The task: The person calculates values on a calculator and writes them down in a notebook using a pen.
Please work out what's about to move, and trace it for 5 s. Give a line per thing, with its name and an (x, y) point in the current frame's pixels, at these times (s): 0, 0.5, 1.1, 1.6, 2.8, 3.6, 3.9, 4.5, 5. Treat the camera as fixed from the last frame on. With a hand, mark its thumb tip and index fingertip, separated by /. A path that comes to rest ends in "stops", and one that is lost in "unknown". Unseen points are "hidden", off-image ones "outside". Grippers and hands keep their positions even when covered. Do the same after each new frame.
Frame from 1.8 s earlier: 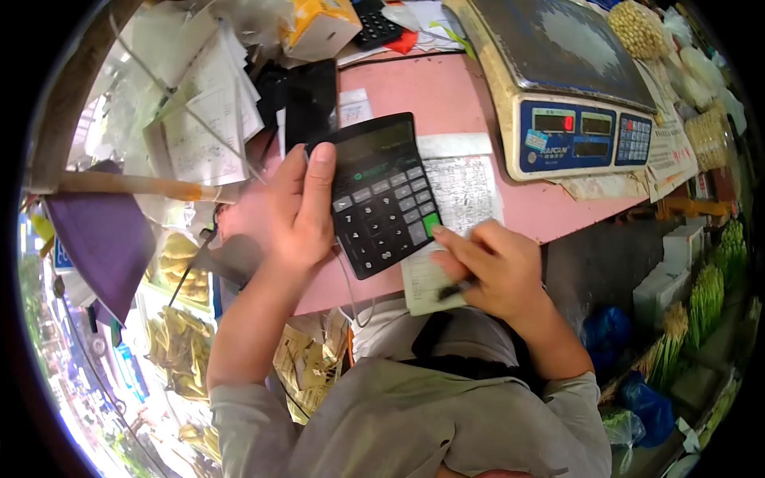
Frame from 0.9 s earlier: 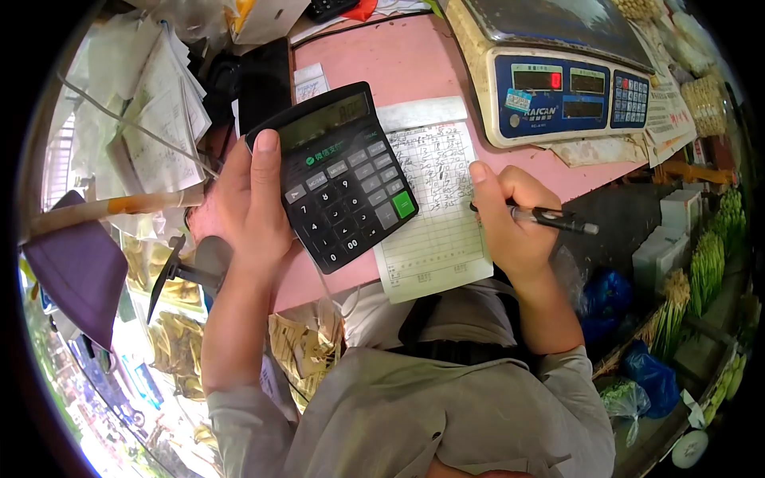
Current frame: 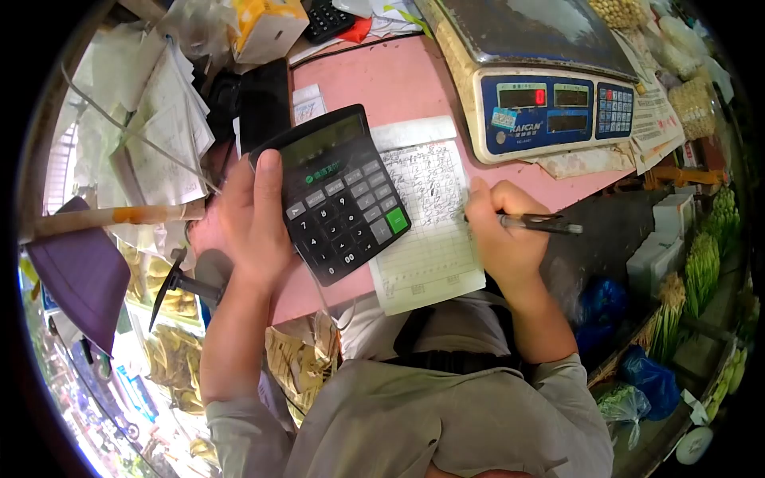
black calculator with green key: (333, 195) (341, 194) (333, 196) (335, 195) (342, 191) (387, 193) (380, 194) stops
black pen: (524, 222) (524, 222) (540, 222) (555, 216) (543, 193) (538, 195) (534, 193) (484, 248) (459, 265)
left hand: (267, 157)/(295, 153) (267, 158)/(291, 172) (268, 155)/(295, 156) (264, 152)/(299, 146) (272, 144)/(309, 139) (340, 136)/(363, 155) (331, 139)/(358, 152) (330, 137)/(355, 153) (325, 130)/(363, 152)
right hand: (470, 189)/(489, 222) (476, 190)/(498, 220) (505, 181)/(504, 217) (508, 173)/(513, 210) (504, 164)/(500, 215) (497, 165)/(486, 211) (500, 168)/(482, 198) (447, 202)/(448, 185) (430, 227)/(469, 241)

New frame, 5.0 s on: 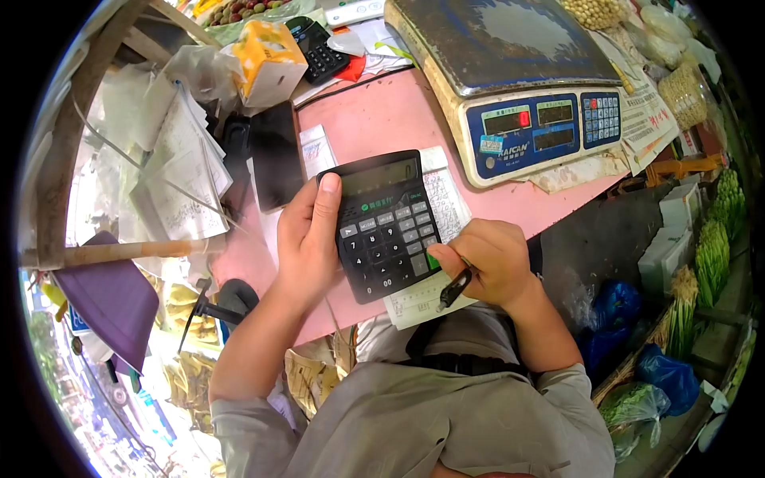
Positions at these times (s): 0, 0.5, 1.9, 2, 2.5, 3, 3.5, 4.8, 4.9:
black calculator with green key: (382, 226) (353, 214) (361, 226) stops
black pen: (459, 283) (479, 279) (424, 335) (419, 325) (420, 334) (433, 328) (402, 336) stops
left hand: (330, 174)/(366, 188) (278, 163)/(329, 166) (313, 175)/(340, 188) (315, 173)/(341, 186) (312, 172)/(341, 188) (314, 172)/(338, 186) (313, 175)/(341, 181) (310, 173)/(338, 189) (313, 176)/(338, 187)
right hand: (431, 251)/(467, 261) (449, 238)/(468, 247) (395, 297)/(380, 272) (399, 286)/(387, 259) (392, 302)/(374, 275) (402, 292)/(398, 265) (369, 298)/(364, 266) stops

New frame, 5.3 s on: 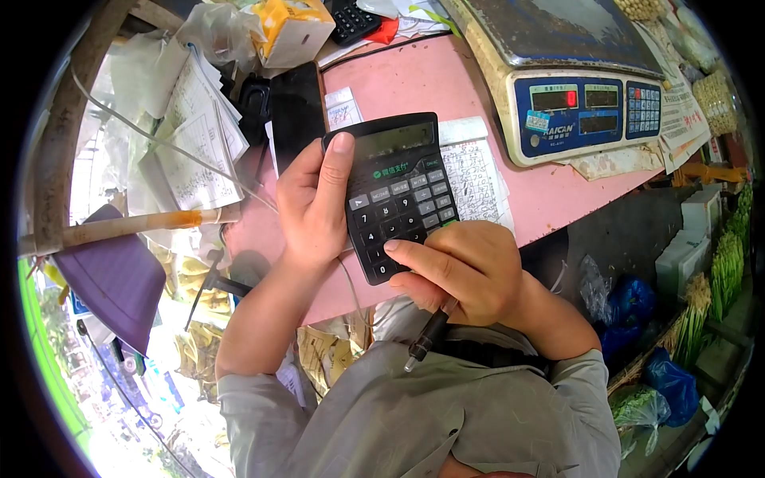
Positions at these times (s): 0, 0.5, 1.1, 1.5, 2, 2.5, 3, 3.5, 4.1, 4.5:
black pen: (433, 327) (402, 309) (457, 321) (420, 298) (462, 308) (465, 329) (417, 348) (459, 315) (419, 334) (456, 308)
right hand: (399, 277)/(398, 247) (389, 269)/(379, 230) (430, 289)/(425, 255) (401, 275)/(399, 231) (439, 270)/(445, 251) (425, 279)/(429, 249) (394, 306)/(381, 272) (439, 275)/(438, 244) (396, 314)/(385, 276) (444, 263)/(443, 239)

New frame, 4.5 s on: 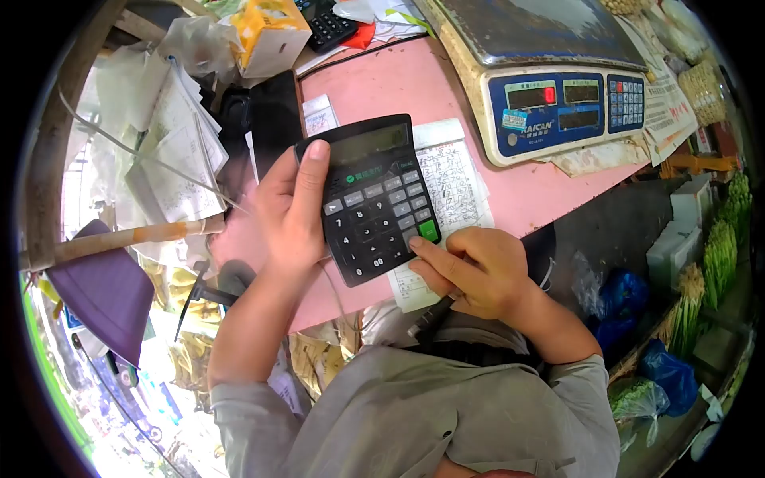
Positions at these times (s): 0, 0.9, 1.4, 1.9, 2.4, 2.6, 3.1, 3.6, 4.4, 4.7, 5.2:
black pen: (438, 311) (385, 320) (418, 333) (407, 317) (418, 335) (448, 329) (455, 318) (460, 320) (404, 354) (445, 353) (450, 327)
right hand: (424, 267)/(421, 243) (368, 288)/(360, 250) (382, 298)/(376, 262) (371, 270)/(371, 234) (388, 292)/(391, 263) (417, 279)/(423, 261) (427, 260)/(431, 245) (431, 263)/(433, 257) (378, 312)/(365, 282) (406, 291)/(419, 282) (420, 266)/(419, 255)

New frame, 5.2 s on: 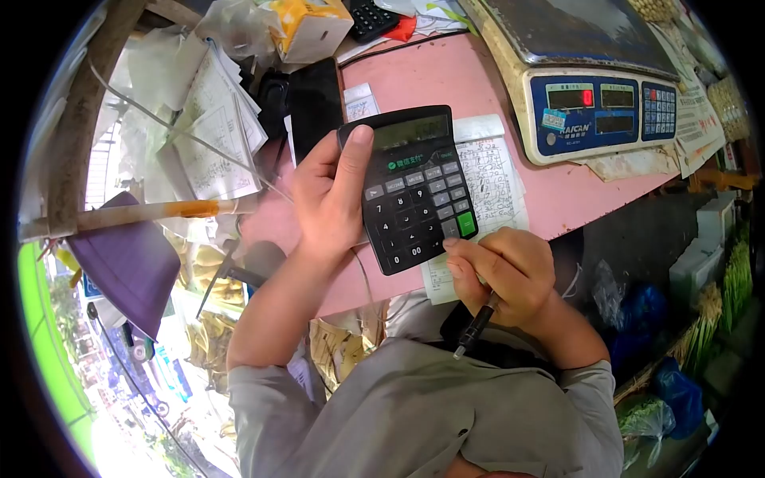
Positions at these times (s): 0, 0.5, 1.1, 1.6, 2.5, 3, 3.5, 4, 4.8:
black pen: (480, 320) (408, 289) (470, 333) (427, 290) (460, 318) (469, 327) (422, 293) (460, 315) (451, 339)
right hand: (456, 257)/(456, 246) (394, 266)/(391, 215) (434, 285)/(442, 262) (415, 264)/(415, 226) (437, 269)/(439, 228) (442, 270)/(437, 253) (414, 262)/(417, 220) (461, 254)/(462, 239) (414, 281)/(413, 251)

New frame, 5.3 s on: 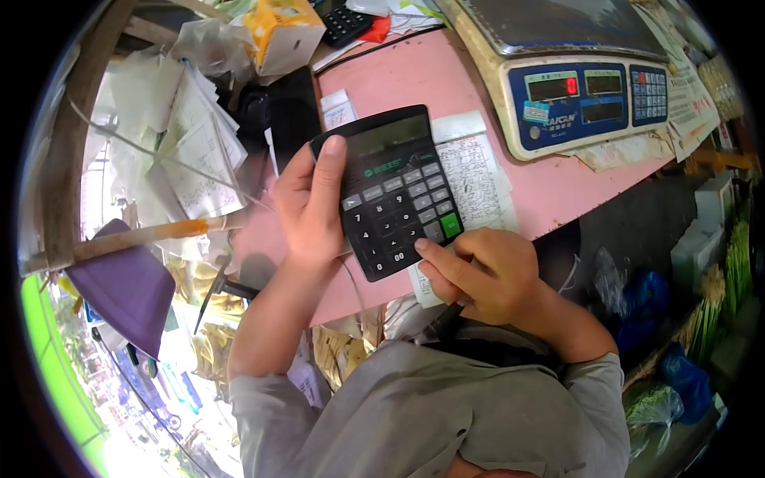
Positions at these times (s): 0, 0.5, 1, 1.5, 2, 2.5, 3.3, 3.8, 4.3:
black pen: (447, 317) (418, 317) (464, 297) (496, 308) (509, 265) (557, 212) (547, 218) (553, 216) (566, 212)
handwritten paper notebook: (463, 207) (463, 207) (463, 207) (459, 204) (443, 169) stops
right hand: (436, 269)/(426, 247) (404, 291)/(405, 244) (451, 257)/(458, 228) (483, 294)/(481, 262) (482, 266)/(481, 238) (503, 178)/(514, 206) (487, 187)/(516, 214) (495, 184)/(521, 212) (514, 178)/(531, 212)

